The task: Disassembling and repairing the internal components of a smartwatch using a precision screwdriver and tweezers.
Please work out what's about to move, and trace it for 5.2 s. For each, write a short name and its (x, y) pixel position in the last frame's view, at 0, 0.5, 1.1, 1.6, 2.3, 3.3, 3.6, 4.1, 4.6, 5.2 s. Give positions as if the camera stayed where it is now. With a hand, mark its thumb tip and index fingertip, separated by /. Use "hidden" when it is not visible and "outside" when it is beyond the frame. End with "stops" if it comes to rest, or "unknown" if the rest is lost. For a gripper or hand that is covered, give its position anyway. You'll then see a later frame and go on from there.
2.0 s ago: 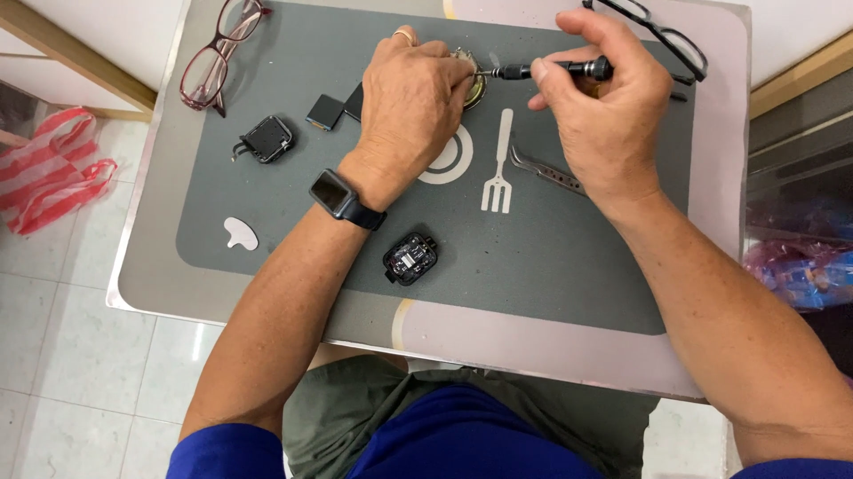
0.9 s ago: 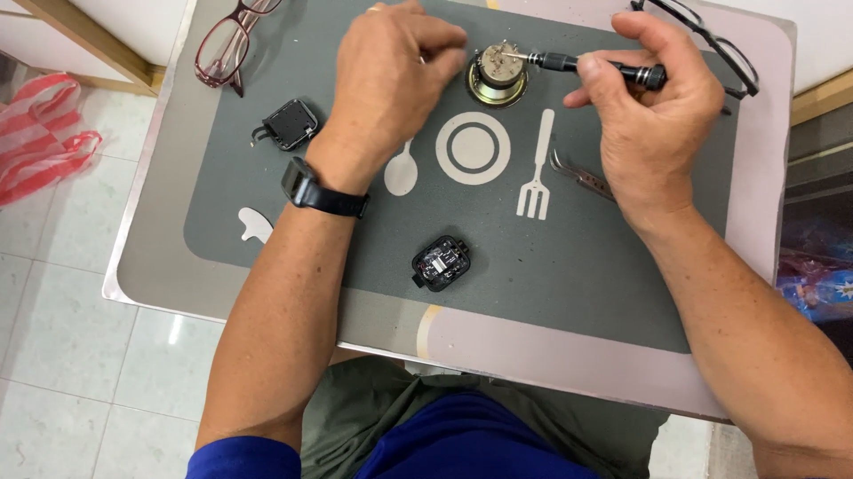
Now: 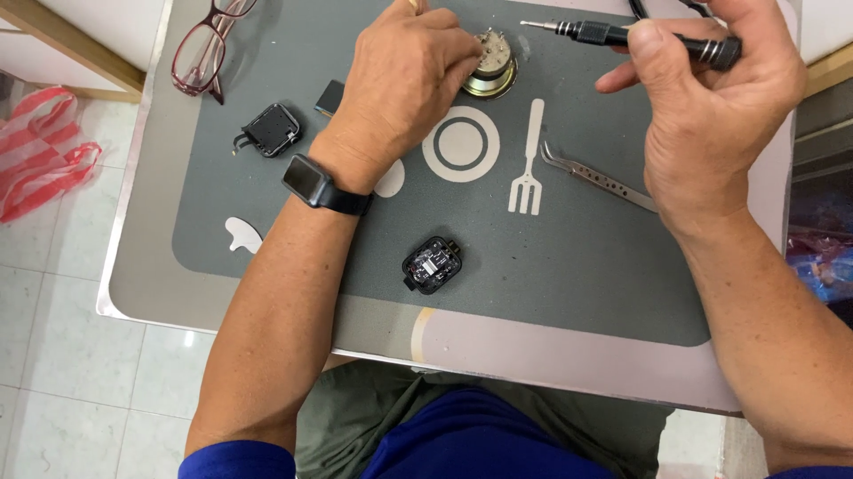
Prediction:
black precision screwdriver: (634, 37) (634, 43) (593, 50) (597, 45) (607, 47) (622, 73) (643, 78) (528, 284) (468, 291) (448, 298)
left hand: (477, 51)/(463, 67) (469, 40)/(455, 63) (461, 53)/(464, 65) (471, 43)/(474, 46) (489, 37)/(492, 60) (491, 47)/(475, 84) (428, 117)/(420, 132) (437, 283)/(404, 237) (432, 276)/(412, 239) (431, 277)/(407, 243)
right hand: (647, 24)/outside (643, 26)/outside (594, 39)/(613, 4) (602, 30)/outside (616, 31)/outside (621, 61)/(650, 8) (639, 62)/(675, 10) (519, 282)/(497, 238) (489, 298)/(509, 298) (474, 286)/(459, 285)

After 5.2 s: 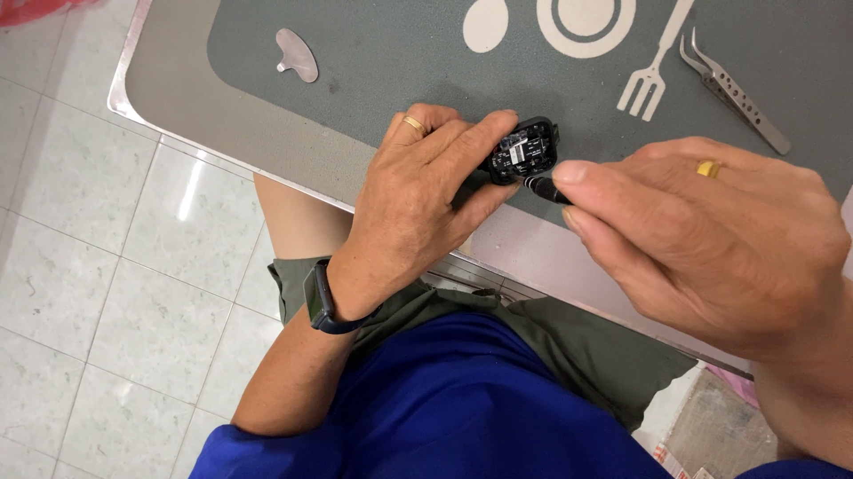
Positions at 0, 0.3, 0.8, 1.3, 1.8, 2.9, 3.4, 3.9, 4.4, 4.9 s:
black precision screwdriver: (549, 190) (537, 191) (521, 194) (522, 204) (519, 207) (533, 213) (546, 220) (566, 215) (507, 205) (542, 204)
opened black smartwatch body with circuit board: (522, 150) (520, 150) (512, 154) (513, 152) (510, 152) (505, 155) (504, 156) (510, 153) stops
left hand: (513, 172)/(508, 117) (512, 176)/(505, 119) (510, 175)/(498, 125) (512, 176)/(491, 124) (509, 174)/(486, 124) (507, 173)/(482, 126) (506, 177)/(483, 132) (509, 171)/(493, 130) (513, 178)/(499, 132) (513, 177)/(502, 128)
right hand: (585, 183)/(571, 175) (573, 189)/(563, 188) (531, 228)/(543, 185) (550, 218)/(537, 221) (548, 235)/(544, 231) (549, 233)/(562, 215) (549, 235)/(561, 206) (542, 227)/(558, 174) (537, 227)/(530, 198) (561, 211)/(539, 175)

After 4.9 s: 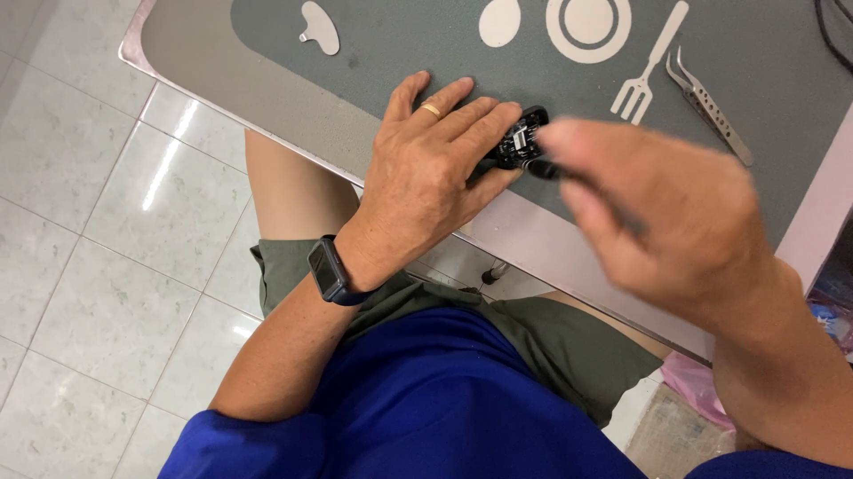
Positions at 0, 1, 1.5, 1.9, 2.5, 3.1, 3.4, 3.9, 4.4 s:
black precision screwdriver: (553, 172) (567, 165) (574, 161) hidden hidden (570, 174) (576, 177) (525, 167) (578, 177)
right hand: (568, 180)/(554, 142) (573, 172)/(541, 154) (562, 160)/(562, 130) (579, 166)/(549, 150) (575, 172)/(549, 160) (560, 170)/(570, 172) (571, 158)/(569, 157) (570, 174)/(539, 161) (558, 167)/(564, 147)

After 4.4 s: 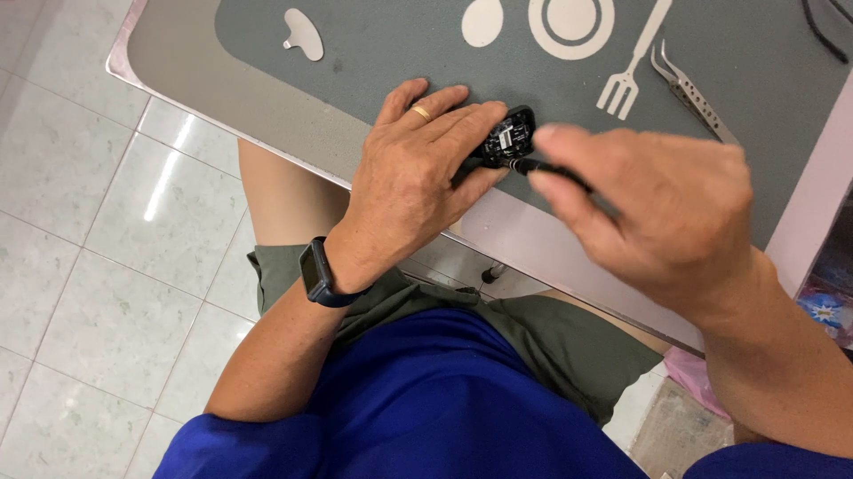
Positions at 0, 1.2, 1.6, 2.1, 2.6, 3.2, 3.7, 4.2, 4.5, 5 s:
black precision screwdriver: (560, 173) (558, 173) (547, 174) (555, 172) (547, 174) (538, 177) hidden hidden hidden (560, 168)
right hand: (540, 164)/(544, 144) (548, 170)/(546, 138) (554, 166)/(539, 141) (540, 173)/(539, 143) (533, 186)/(525, 164) (534, 179)/(539, 150) (540, 177)/(533, 154) (561, 170)/(534, 159) (565, 176)/(532, 161) (551, 164)/(549, 149)

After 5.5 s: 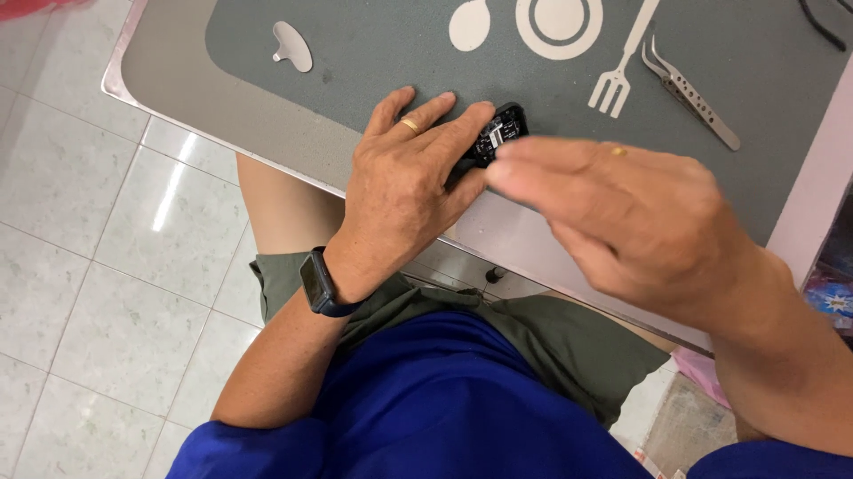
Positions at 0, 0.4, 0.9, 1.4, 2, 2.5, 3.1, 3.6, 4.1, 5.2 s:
black precision screwdriver: (543, 171) (540, 172) (537, 173) hidden hidden (537, 169) (563, 186) (544, 187) (531, 173) (526, 171)
right hand: (550, 173)/(510, 170) (527, 175)/(520, 156) (541, 164)/(525, 139) (527, 184)/(519, 159) (532, 183)/(509, 168) (531, 169)/(530, 140) (503, 171)/(543, 107) (499, 178)/(523, 134) (540, 158)/(516, 146) (519, 166)/(526, 147)

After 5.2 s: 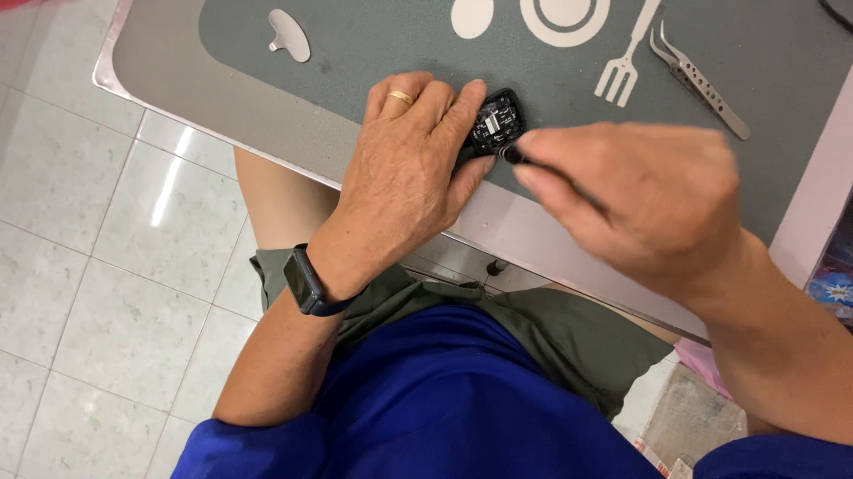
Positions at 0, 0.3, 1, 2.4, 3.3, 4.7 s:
black precision screwdriver: (533, 162) (543, 161) (556, 156) (538, 162) (532, 152) hidden
right hand: (526, 157)/(534, 137) (528, 154)/(536, 136) (525, 144)/(532, 120) (524, 155)/(533, 127) (547, 149)/(522, 127) (546, 161)/(506, 153)

